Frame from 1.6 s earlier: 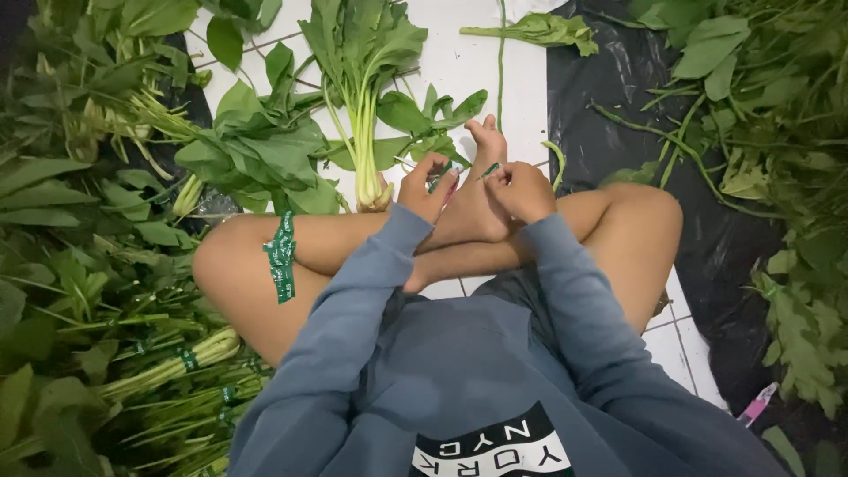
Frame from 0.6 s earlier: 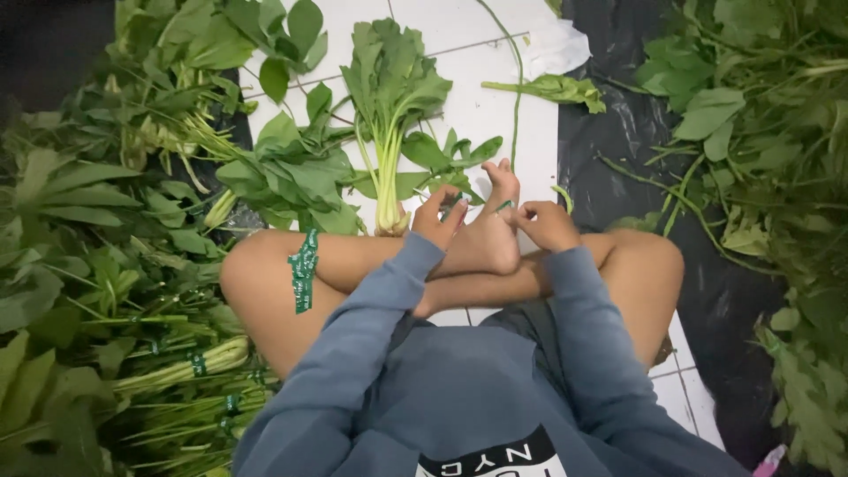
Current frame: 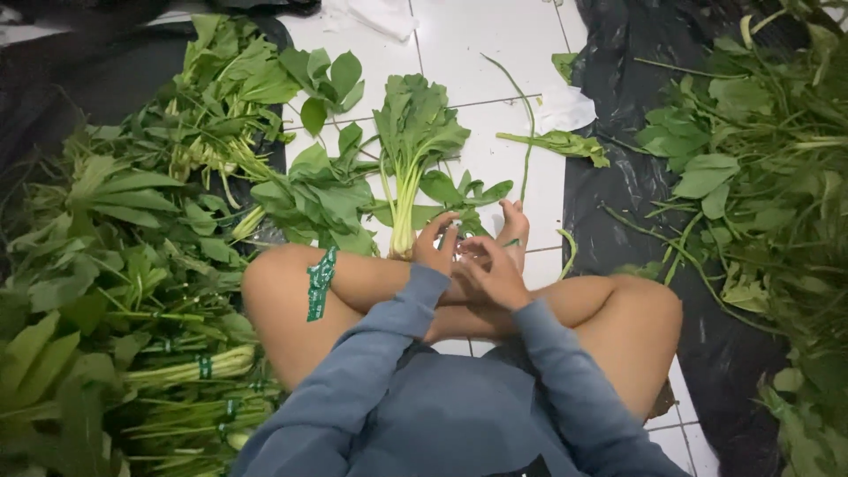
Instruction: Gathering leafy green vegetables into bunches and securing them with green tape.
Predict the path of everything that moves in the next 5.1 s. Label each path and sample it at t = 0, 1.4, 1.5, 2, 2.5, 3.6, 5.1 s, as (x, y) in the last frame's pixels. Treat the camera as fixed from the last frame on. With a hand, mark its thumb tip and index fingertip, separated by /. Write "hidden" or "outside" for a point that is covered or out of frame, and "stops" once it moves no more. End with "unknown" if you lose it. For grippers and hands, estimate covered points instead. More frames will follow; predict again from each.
bunch of pale-stemmed mustard greens: (411, 159) (411, 159) (411, 159) (403, 159) (407, 159) (394, 160) (409, 165)
roll of green tape: (450, 241) (479, 268) (476, 264) (472, 260) (444, 256) hidden (420, 241)
left hand: (455, 228)/(456, 221) (472, 257)/(468, 251) (466, 252)/(461, 244) (408, 234)/(389, 227) (411, 242)/(398, 243) (388, 206)/(395, 226) (399, 225)/(402, 228)
right hand: (461, 264)/(462, 246) (488, 272)/(488, 269) (487, 269)/(487, 269) (477, 242)/(474, 246) (444, 237)/(442, 245) (400, 217)/(416, 228) (418, 225)/(423, 229)

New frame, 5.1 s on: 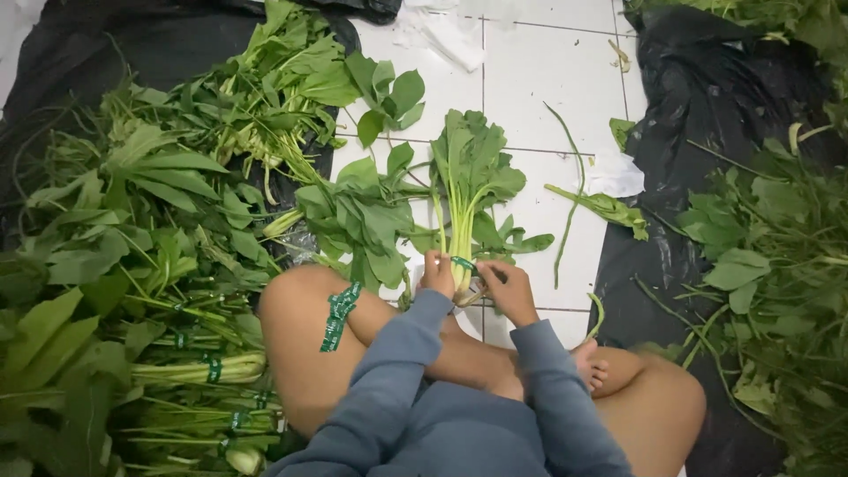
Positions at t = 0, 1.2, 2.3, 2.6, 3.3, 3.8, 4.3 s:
right hand: (476, 267)/(477, 269) (473, 315)/(472, 265) (463, 299)/(480, 267) (464, 299)/(480, 268) (468, 299)/(481, 265) (468, 298)/(477, 266) (462, 295)/(479, 264)

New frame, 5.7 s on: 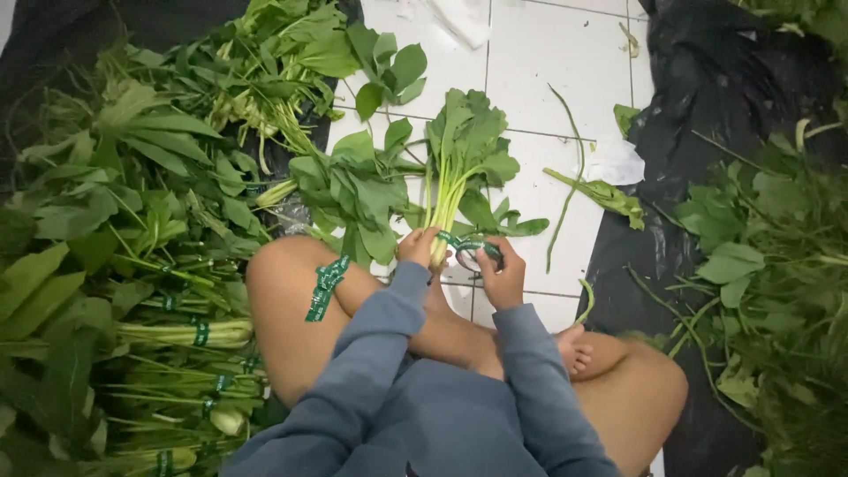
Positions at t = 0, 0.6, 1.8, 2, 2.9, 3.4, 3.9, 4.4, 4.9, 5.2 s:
bunch of pale-stemmed mustard greens: (458, 172) (462, 173) (472, 171) (480, 175) (482, 178) (477, 176) (467, 181) (468, 180) (458, 176) (454, 177)
roll of green tape: (478, 256) (463, 261) (467, 254) (463, 253) (443, 248) (423, 243) (461, 233) (457, 246) (474, 242) (464, 236)
left hand: (446, 226)/(437, 228) (445, 222)/(432, 221) (439, 225)/(442, 214) (459, 232)/(450, 219) (463, 244)/(449, 232) (425, 217)/(418, 228) (465, 229)/(474, 229) (420, 211)/(427, 211) (434, 243)/(436, 229) (425, 248)/(425, 245)
right hand: (480, 248)/(483, 242) (469, 252)/(467, 260) (478, 242)/(462, 253) (468, 239)/(459, 248) (466, 240)/(459, 253) (456, 250)/(460, 255) (441, 271)/(460, 255) (463, 243)/(457, 257) (466, 246)/(465, 245) (468, 242)/(474, 246)

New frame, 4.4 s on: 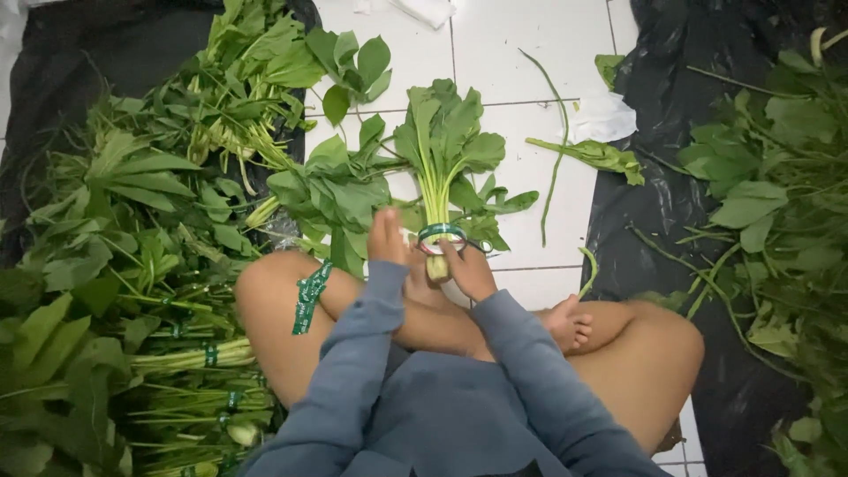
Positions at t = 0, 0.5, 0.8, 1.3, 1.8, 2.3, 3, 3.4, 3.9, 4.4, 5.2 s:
roll of green tape: (441, 240) (461, 232) (451, 228) (460, 216) (468, 222) (466, 215) (456, 216) (452, 218) (454, 220) (461, 216) (467, 214)
dark-handled scissors: (477, 245) (477, 245) (477, 245) (477, 245) (477, 245) (480, 244) (478, 259) (468, 284) (469, 279) (454, 274) (452, 270)
left hand: (396, 212)/(407, 211) (435, 239)/(435, 225) (430, 245)/(431, 241) (420, 220)/(446, 239) (440, 233)/(432, 238) (455, 232)/(442, 231) (440, 229)/(426, 228) (443, 236)/(426, 228) (445, 232)/(434, 226) (444, 229)/(435, 224) (453, 235)/(435, 223)
right hand: (444, 236)/(446, 250) (446, 238)/(450, 236) (445, 234)/(457, 237) (471, 209)/(466, 201) (471, 220)/(475, 227) (479, 253)/(493, 232) (476, 273)/(489, 264) (474, 295)/(467, 287) (470, 280)/(462, 280) (466, 284)/(456, 272) (461, 283)/(453, 272)

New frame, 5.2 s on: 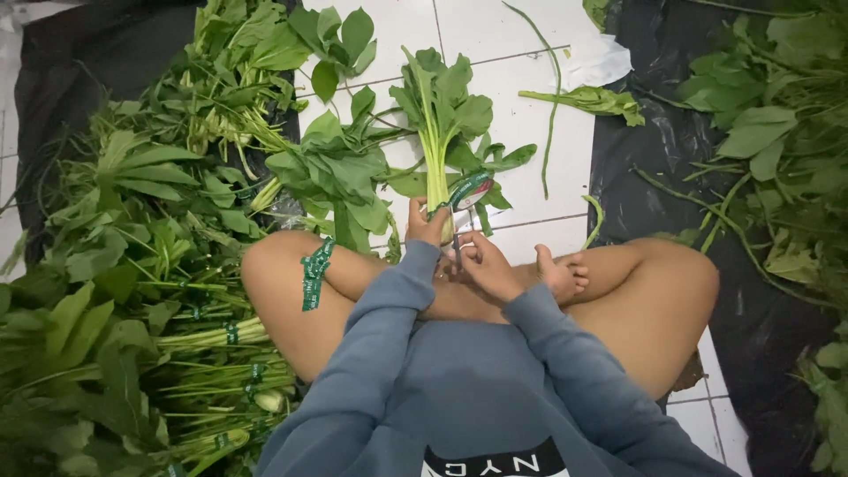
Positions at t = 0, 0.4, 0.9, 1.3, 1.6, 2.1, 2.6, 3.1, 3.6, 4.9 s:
bunch of pale-stemmed mustard greens: (437, 139) (439, 140) (427, 145) (386, 123) (398, 151) (365, 210) (223, 343) outside outside hidden
roll of green tape: (469, 189) (456, 184) (499, 216) stops
dark-handled scissors: (456, 246) (462, 239) (478, 238) (481, 246) (479, 247) stops
left hand: (449, 209)/(431, 199) (452, 213)/(433, 202) (444, 211)/(426, 199) (457, 203)/(411, 171) (488, 239)/(442, 195) (404, 255)/(382, 227) (275, 460)/(239, 412) outside outside (282, 167)/(287, 168)
right hand: (459, 255)/(450, 245) (466, 252)/(458, 242) (477, 257)/(486, 245) (479, 237)/(469, 232) (482, 261)/(481, 229) (482, 317)/(472, 274) (412, 420)/(387, 389) outside outside (455, 242)/(455, 237)

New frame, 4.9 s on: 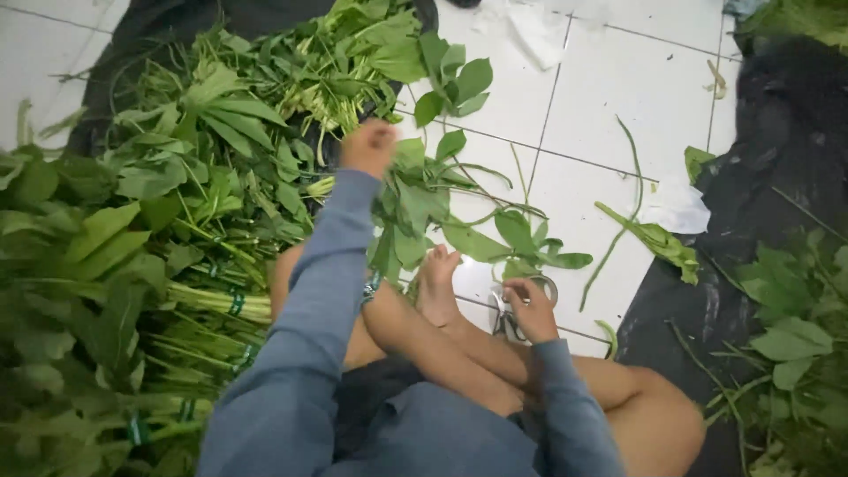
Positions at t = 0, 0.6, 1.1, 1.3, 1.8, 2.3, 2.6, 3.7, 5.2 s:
leafy cassava sprig: (413, 205) (413, 205) (410, 178) (414, 177) (409, 183) (442, 229) (529, 253) (559, 289) (538, 299)
leafy cassava sprig: hidden hidden hidden (308, 74) (339, 98) (376, 140) (389, 142) (506, 197) (681, 258)
left hand: (388, 143)/(391, 145) (332, 108)/(338, 111) (331, 106)/(338, 111) (327, 109)/(332, 113) (328, 118)/(336, 119) (336, 118)/(337, 116) (460, 183)/(464, 170) (533, 247)/(528, 227) (529, 286)/(510, 291)
right hand: (503, 291)/(502, 286) (375, 145)/(379, 134) (383, 130)/(394, 127) (393, 131)/(399, 124) (404, 188)/(411, 184) (441, 239)/(448, 236) (538, 278)/(528, 280) (571, 299)/(589, 292) (676, 365)/(668, 373)

